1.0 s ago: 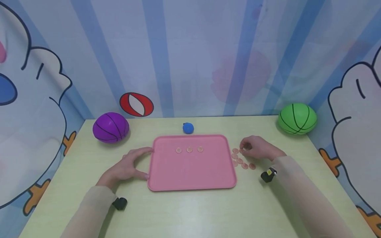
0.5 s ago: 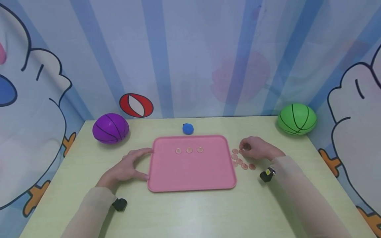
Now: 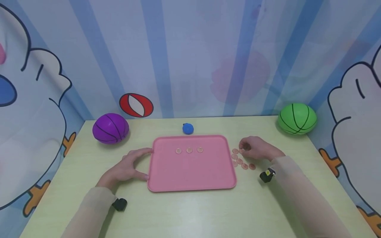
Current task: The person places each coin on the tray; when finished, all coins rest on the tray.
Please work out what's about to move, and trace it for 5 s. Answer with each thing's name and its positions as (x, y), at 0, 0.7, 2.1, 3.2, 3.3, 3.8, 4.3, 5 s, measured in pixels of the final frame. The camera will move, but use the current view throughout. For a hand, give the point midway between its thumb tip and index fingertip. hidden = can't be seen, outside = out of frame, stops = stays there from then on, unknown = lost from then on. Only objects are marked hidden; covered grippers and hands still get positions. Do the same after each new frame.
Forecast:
small copper coin: (242, 151) (242, 151) (245, 153) (247, 154) (246, 153) (230, 150) (210, 152) (189, 158)
right hand: (237, 149) (237, 149) (239, 151) (241, 152) (239, 151) (225, 148) (206, 150) (187, 155)

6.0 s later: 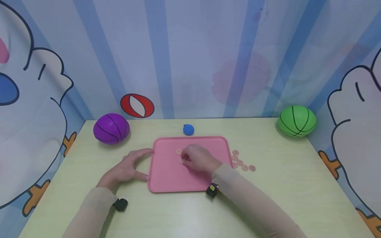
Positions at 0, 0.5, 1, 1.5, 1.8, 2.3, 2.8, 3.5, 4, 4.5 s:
right hand: (182, 157) (180, 157) (180, 157) (192, 153) (206, 149) (225, 147) (231, 149) (231, 150) (232, 150) (235, 150)

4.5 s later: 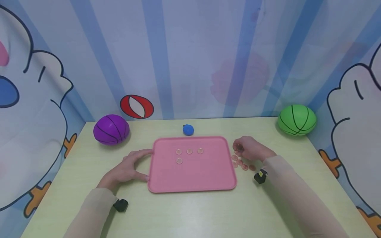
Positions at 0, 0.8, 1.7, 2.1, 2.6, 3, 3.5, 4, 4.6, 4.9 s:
small copper coin: (236, 152) (237, 152) (239, 153) (240, 153) (241, 153) (241, 154) (242, 154) (235, 153) (211, 154) (202, 156)
right hand: (235, 150) (233, 150) (235, 152) (236, 152) (235, 152) (237, 152) (237, 152) (229, 152) (207, 152) (200, 154)

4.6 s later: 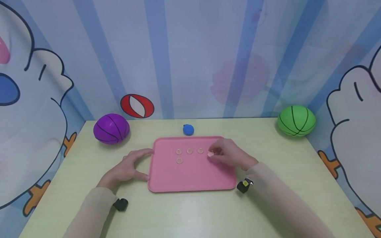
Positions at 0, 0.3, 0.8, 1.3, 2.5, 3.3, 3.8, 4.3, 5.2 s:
small copper coin: (211, 154) (202, 156) (195, 159) (193, 161) stops
right hand: (207, 152) (200, 154) (193, 157) (192, 158) (189, 157) (206, 150) (225, 147) (230, 155) (238, 156)

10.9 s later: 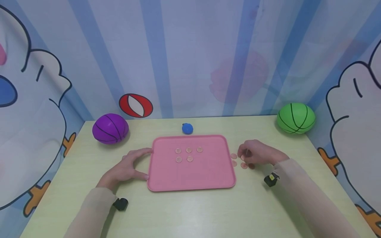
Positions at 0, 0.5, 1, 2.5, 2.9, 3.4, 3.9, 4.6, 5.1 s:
small copper coin: (243, 157) (245, 158) (243, 156) (204, 156) (202, 158) stops
right hand: (238, 156) (239, 156) (238, 156) (201, 155) (199, 156) (199, 155) (199, 156) (214, 147) (230, 152)

